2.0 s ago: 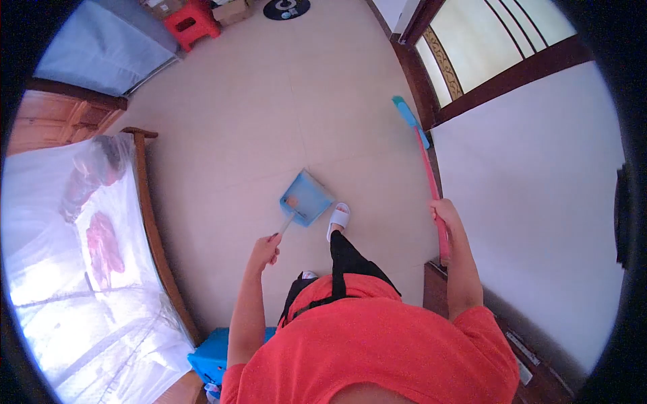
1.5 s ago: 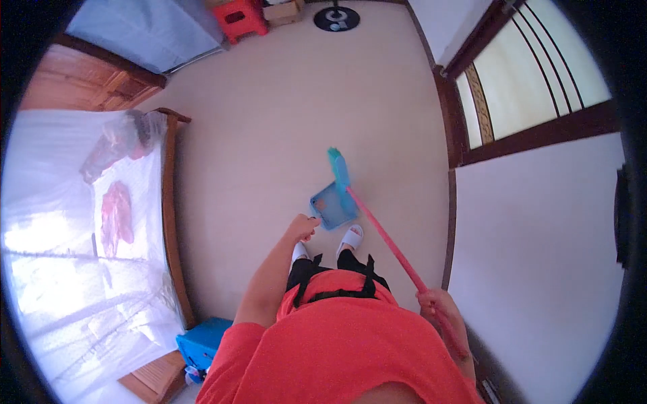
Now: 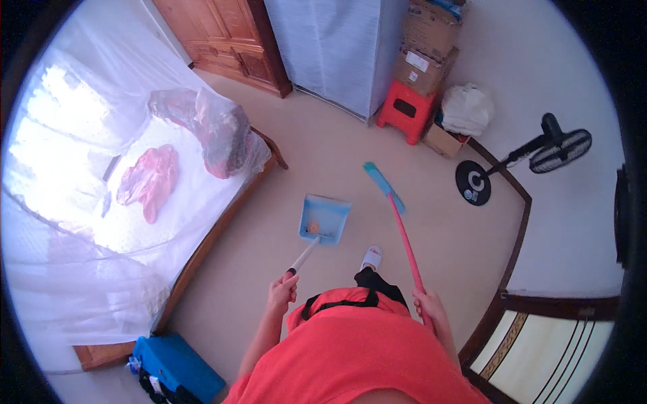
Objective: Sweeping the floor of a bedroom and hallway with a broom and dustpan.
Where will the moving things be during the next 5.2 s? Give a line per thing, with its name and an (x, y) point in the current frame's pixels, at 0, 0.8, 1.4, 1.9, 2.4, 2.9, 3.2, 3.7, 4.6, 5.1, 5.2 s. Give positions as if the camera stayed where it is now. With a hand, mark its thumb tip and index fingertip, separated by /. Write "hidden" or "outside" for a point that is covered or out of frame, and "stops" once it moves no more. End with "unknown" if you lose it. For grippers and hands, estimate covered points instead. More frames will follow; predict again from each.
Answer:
broom with pink handle and blue-green head: (401, 228) (341, 127) (306, 108) (296, 85) (249, 71) (224, 67) (213, 64) (199, 62) (181, 62) (165, 63) (163, 65)
blue long-handled dustpan: (322, 223) (271, 49) (253, 35) (240, 28) (206, 30) (187, 33) (178, 34) (169, 39) (151, 52) (140, 65) (139, 67)
left hand: (296, 276)/(292, 283) (247, 107)/(250, 111) (241, 66)/(242, 70) (236, 49)/(237, 51) (210, 45)/(211, 47) (191, 44)/(191, 46) (179, 44)/(180, 46) (170, 47)/(170, 48) (153, 57)/(154, 58) (146, 67)/(147, 67) (146, 68)/(147, 68)
right hand: (416, 288)/(417, 297) (376, 156)/(381, 159) (342, 116)/(349, 118) (333, 84)/(338, 86) (268, 72)/(270, 72) (239, 67)/(240, 67) (225, 62)/(226, 62) (210, 59)/(211, 59) (189, 57)/(190, 57) (175, 52)/(177, 50) (174, 52)/(176, 51)

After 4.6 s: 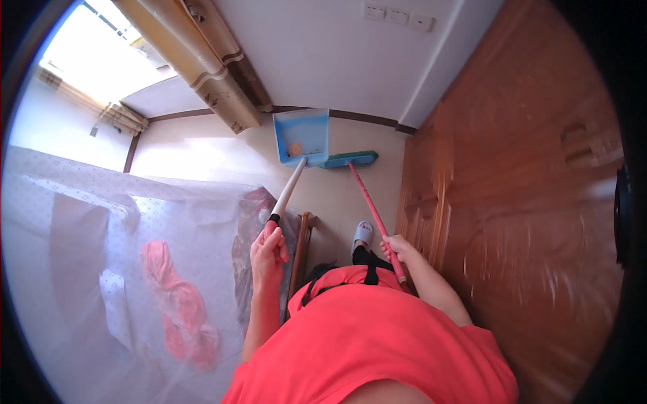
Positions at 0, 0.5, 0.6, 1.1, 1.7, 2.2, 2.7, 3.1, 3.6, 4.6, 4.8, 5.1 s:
broom with pink handle and blue-green head: (368, 199) (334, 160) (327, 155) (320, 124) (272, 100) (243, 134) (279, 141) (301, 116) (248, 129) (168, 147) (158, 156) (188, 152)
blue long-handled dustpan: (302, 143) (242, 120) (236, 120) (224, 133) (248, 151) (269, 166) (297, 187) (307, 202) (286, 200) hidden hidden hidden
white mosquito net: (142, 273) (142, 273) (142, 273) (142, 273) (142, 273) (142, 273) (142, 273) (142, 273) (142, 273) (166, 279) (162, 294) (132, 249)
left hand: (277, 228)/(277, 235) (245, 194)/(248, 198) (244, 187)/(248, 190) (248, 173)/(251, 179) (269, 177)/(273, 181) (290, 201)/(294, 204) (322, 223)/(324, 224) (342, 239)/(346, 239) (265, 203)/(264, 211) (153, 283)/(154, 286) (141, 303)/(141, 306) (136, 216)/(135, 213)
right hand: (383, 235)/(382, 244) (380, 189)/(389, 196) (379, 182)/(387, 188) (366, 129)/(372, 137) (309, 87)/(316, 94) (269, 121)/(280, 117) (319, 98)/(327, 94) (355, 67)/(370, 62) (306, 94)/(321, 93) (187, 131)/(195, 129) (176, 143)/(183, 142) (207, 127)/(217, 124)

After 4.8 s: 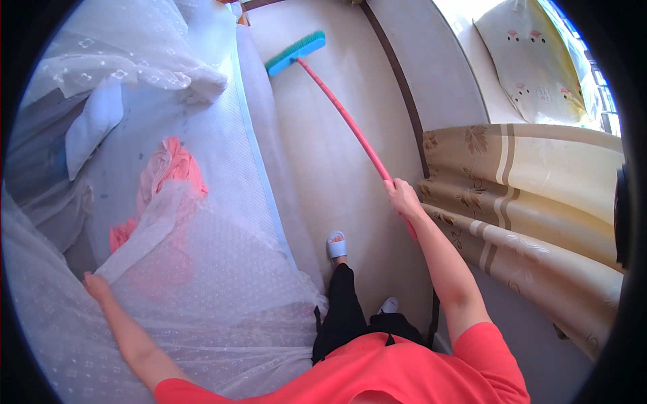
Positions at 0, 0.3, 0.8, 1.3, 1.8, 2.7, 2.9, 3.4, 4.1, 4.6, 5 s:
broom with pink handle and blue-green head: (340, 109) (366, 171) (356, 114) (287, 10) (365, 124) (360, 43) (386, 91) (369, 85) (310, 86) (402, 198) (412, 130)
white mosquito net: (126, 247) (119, 223) (89, 124) (130, 147) (144, 134) (146, 118) (151, 105) (135, 108) (137, 157) (137, 138) (139, 158)
left hand: (95, 276)/(92, 274) (176, 176)/(180, 162) (115, 155)/(115, 157) (110, 312)/(105, 312) (198, 255)/(189, 248) (213, 226)/(203, 220) (213, 226)/(203, 217) (210, 217)/(194, 207) (200, 291)/(179, 286) (205, 247)/(186, 240) (240, 231)/(225, 217)
right hand: (388, 182)/(394, 195) (425, 263)/(430, 272) (420, 215)/(422, 233) (303, 36)/(306, 44) (440, 223)/(444, 246) (395, 92)/(397, 105) (423, 173)/(424, 190) (441, 187)/(442, 204) (374, 128)/(382, 140) (446, 300)/(447, 312) (434, 214)/(431, 229)

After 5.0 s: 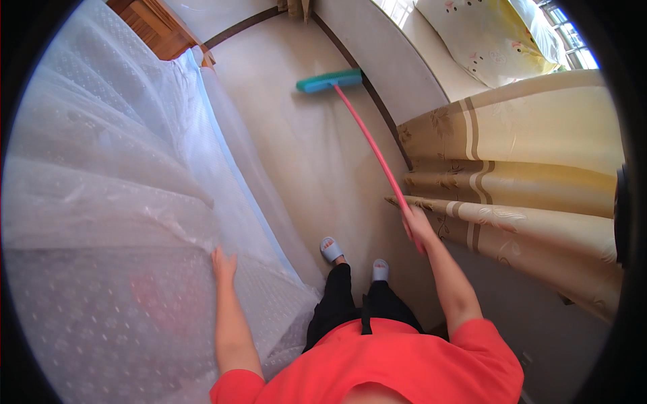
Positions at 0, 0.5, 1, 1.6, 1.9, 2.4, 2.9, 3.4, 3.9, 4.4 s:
broom with pink handle and blue-green head: (366, 133) (388, 207) (421, 289) (336, 181) (324, 215) (409, 281) (415, 290) (435, 311) (445, 314) (429, 278)
blue long-handled dustpan: hidden hidden hidden (366, 347) (366, 347) (366, 347) (364, 350) (366, 353) (376, 353) (393, 340)
white mosquito net: (136, 207) (215, 331) stops
left hand: (234, 257)/(219, 246) (328, 295)/(320, 281) (356, 370)/(346, 365) outside outside (375, 395)/(364, 401) (379, 391)/(368, 394) (383, 393)/(383, 392) (387, 400)/(385, 398) (398, 393)/(396, 389)
right hand: (404, 206)/(405, 221) (423, 284)/(423, 289) (468, 344)/(469, 348) (359, 210)/(362, 221) (373, 240)/(378, 240) (487, 310)/(492, 311) (474, 321)/(478, 327) (472, 335)/(475, 340) (478, 345)/(479, 351) (456, 304)/(458, 309)

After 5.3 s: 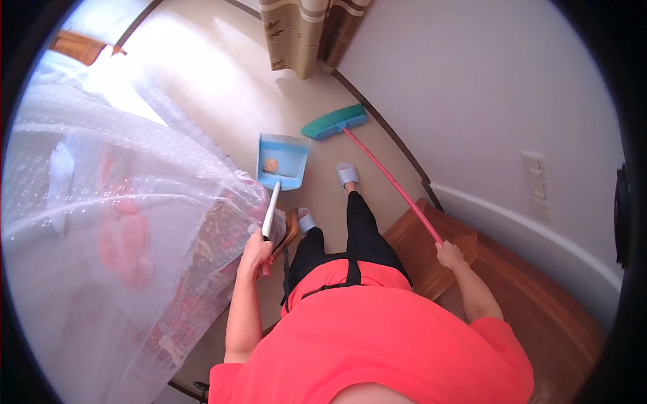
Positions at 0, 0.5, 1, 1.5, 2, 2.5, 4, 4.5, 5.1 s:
broom with pink handle and blue-green head: (378, 164) (394, 207) (409, 209) (431, 213) (400, 234) (411, 240) (374, 241) (387, 247) (369, 239)
blue long-handled dustpan: (281, 166) (297, 150) (293, 134) (309, 158) (316, 173) (327, 186) (308, 180) stops
left hand: (269, 245)/(266, 237) (268, 233)/(267, 221) (281, 227)/(277, 215) (286, 234)/(285, 229) (276, 221)/(277, 215) (300, 213)/(299, 214) (294, 196)/(288, 197) stops
right hand: (439, 244)/(445, 248) (430, 300)/(431, 307) (454, 266)/(460, 268) (464, 282)/(462, 293) (390, 320)/(380, 330) (389, 277)/(388, 280) (359, 293)/(361, 293) (375, 322)/(378, 320) (356, 303)/(358, 301)

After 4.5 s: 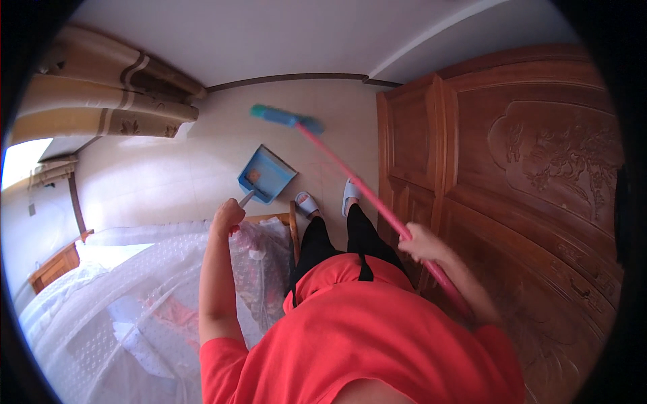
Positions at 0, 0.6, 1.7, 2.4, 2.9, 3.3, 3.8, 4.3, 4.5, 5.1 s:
broom with pink handle and blue-green head: (346, 170) (330, 178) (315, 198) (368, 162) (356, 171) (367, 228) (381, 275) (383, 302) (379, 317) (374, 349)
blue long-handled dustpan: (266, 176) (264, 175) (239, 188) (303, 176) (354, 233) (349, 273) (362, 316) (358, 339) (354, 350) (352, 371)
left hand: (236, 212)/(237, 217) (237, 209)/(237, 213) (214, 214)/(215, 216) (270, 228)/(271, 226) (331, 302)/(326, 289) (322, 327)/(321, 321) (333, 356)/(332, 351) (339, 372)/(335, 365) (337, 378)/(334, 372) (339, 391)/(336, 384)
right hand: (401, 245)/(405, 240) (372, 241)/(374, 236) (352, 247)/(356, 244) (386, 193)/(392, 202) (381, 202)/(386, 202) (409, 266)/(412, 257) (398, 312)/(402, 304) (392, 331)/(395, 324) (387, 343)/(390, 336) (382, 367)/(384, 361)

